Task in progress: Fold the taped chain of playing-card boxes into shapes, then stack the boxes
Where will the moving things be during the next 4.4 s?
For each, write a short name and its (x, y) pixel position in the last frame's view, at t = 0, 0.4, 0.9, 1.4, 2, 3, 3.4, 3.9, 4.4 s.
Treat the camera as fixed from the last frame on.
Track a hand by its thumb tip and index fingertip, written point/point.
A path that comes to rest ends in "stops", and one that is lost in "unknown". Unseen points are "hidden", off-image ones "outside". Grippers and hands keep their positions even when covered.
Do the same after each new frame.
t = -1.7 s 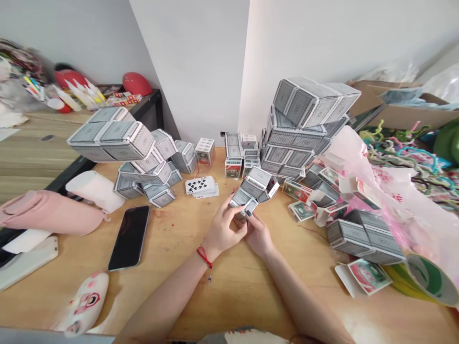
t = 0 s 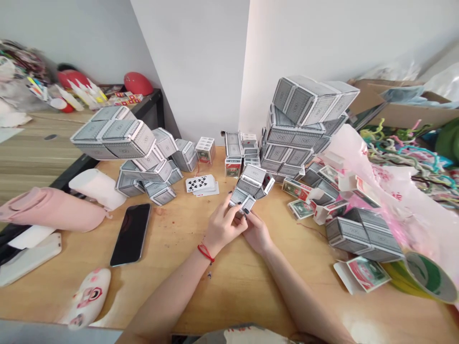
taped chain of grey playing-card boxes: (252, 187) (252, 188) (254, 188) (254, 190) (240, 202) (243, 197) (239, 197) (240, 197) (242, 200)
left hand: (241, 219)/(242, 206) (242, 218)/(242, 205) (242, 217)/(244, 205) (241, 216)/(239, 199) (235, 208)/(236, 206) (225, 199)/(229, 195) (228, 202)/(233, 198) (227, 202)/(232, 199) (234, 206)/(236, 198)
right hand: (245, 211)/(240, 207) (246, 211)/(241, 208) (245, 211)/(240, 207) (249, 205)/(242, 202) (241, 217)/(242, 205) (255, 211)/(241, 205) (248, 214)/(242, 199) (249, 211)/(243, 199) (252, 209)/(245, 199)

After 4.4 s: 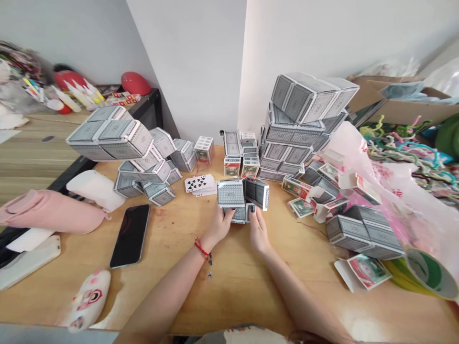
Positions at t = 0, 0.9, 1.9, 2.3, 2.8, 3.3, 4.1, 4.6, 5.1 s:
left hand: (234, 206)/(236, 197) (235, 207)/(235, 197) (233, 207)/(236, 198) (232, 207)/(235, 197) (232, 206)/(235, 196) (232, 206)/(235, 196) (227, 206)/(233, 194) (226, 203)/(232, 191) (225, 201)/(230, 189)
right hand: (251, 208)/(244, 198) (253, 209)/(243, 205) (254, 209)/(244, 202) (253, 209)/(243, 204) (254, 209)/(244, 202) (254, 209)/(243, 204) (252, 208)/(240, 205) (248, 210)/(237, 208) (242, 214)/(234, 208)

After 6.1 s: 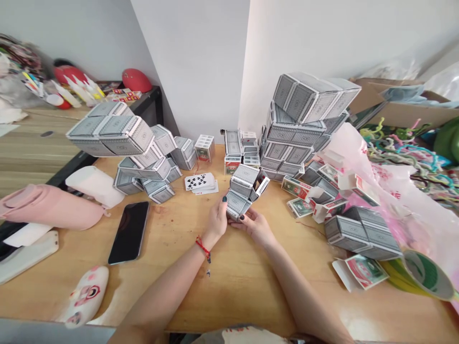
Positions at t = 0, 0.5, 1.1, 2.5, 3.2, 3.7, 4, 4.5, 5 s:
taped chain of grey playing-card boxes: (244, 191) (243, 192) (245, 194) (225, 186) (221, 185) (220, 186) (221, 187) (221, 190) (221, 191)
right hand: (240, 217)/(236, 207) (244, 213)/(237, 209) (248, 212)/(247, 201) (250, 185)/(247, 171) (248, 184)/(245, 187) (249, 184)/(245, 186) (247, 183)/(243, 185) (248, 181)/(240, 183) (247, 181)/(238, 184)

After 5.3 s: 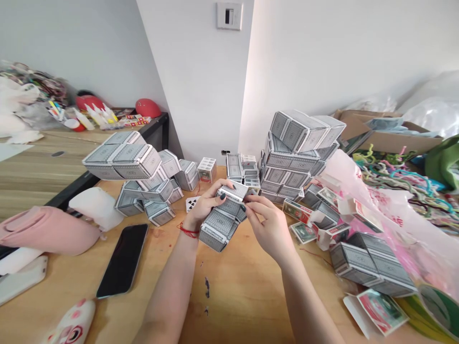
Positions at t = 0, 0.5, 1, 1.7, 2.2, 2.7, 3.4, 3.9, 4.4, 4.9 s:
taped chain of grey playing-card boxes: (224, 216) (223, 218) (226, 221) (233, 220) (232, 224) (238, 211) (247, 197) (251, 192) (247, 195) (247, 195)
left hand: (228, 196)/(231, 189) (229, 196)/(233, 189) (230, 202)/(235, 194) (240, 199)/(241, 192) (248, 211)/(243, 196) (249, 207)/(247, 196) (235, 197)/(250, 208) (244, 191)/(245, 178) (248, 188)/(240, 175) (244, 185)/(241, 177)
right hand: (248, 208)/(240, 212) (246, 212)/(243, 204) (246, 212)/(252, 203) (251, 206)/(258, 192) (250, 209)/(249, 193) (254, 203)/(241, 200) (253, 226)/(274, 176) (265, 205)/(261, 184) (256, 206)/(261, 185) (260, 207)/(263, 185)

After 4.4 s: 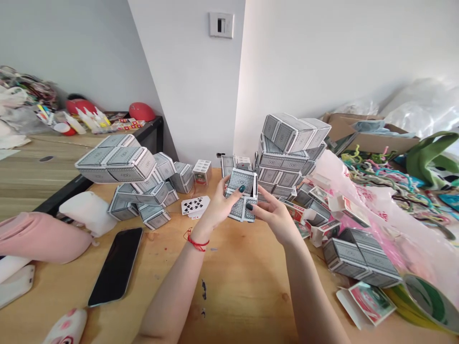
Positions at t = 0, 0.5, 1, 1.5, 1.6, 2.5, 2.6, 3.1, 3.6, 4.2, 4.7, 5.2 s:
taped chain of grey playing-card boxes: (242, 195) (241, 195) (243, 194) (242, 193) (242, 192) (243, 193) (244, 194) (244, 193) (239, 193) (241, 194) (246, 197) (249, 211)
left hand: (242, 188)/(234, 176) (238, 185)/(236, 177) (240, 184)/(237, 177) (237, 184)/(236, 175) (237, 183)/(235, 173) (239, 183)/(237, 178) (239, 183)/(240, 179) (238, 182)/(242, 181) (231, 180)/(238, 180) (232, 181)/(240, 179) (237, 181)/(241, 177) (247, 197)/(244, 184)

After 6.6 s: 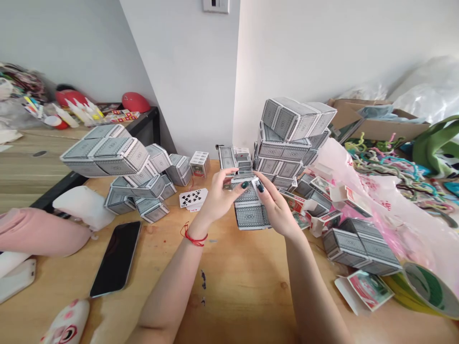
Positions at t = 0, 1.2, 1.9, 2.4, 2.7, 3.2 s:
taped chain of grey playing-card boxes: (249, 203) (240, 193) stops
left hand: (244, 183)/(241, 174) (231, 181)/(234, 171) stops
right hand: (259, 189)/(252, 173) (255, 195)/(247, 180) (257, 196)/(249, 187) (258, 193)/(254, 187) stops

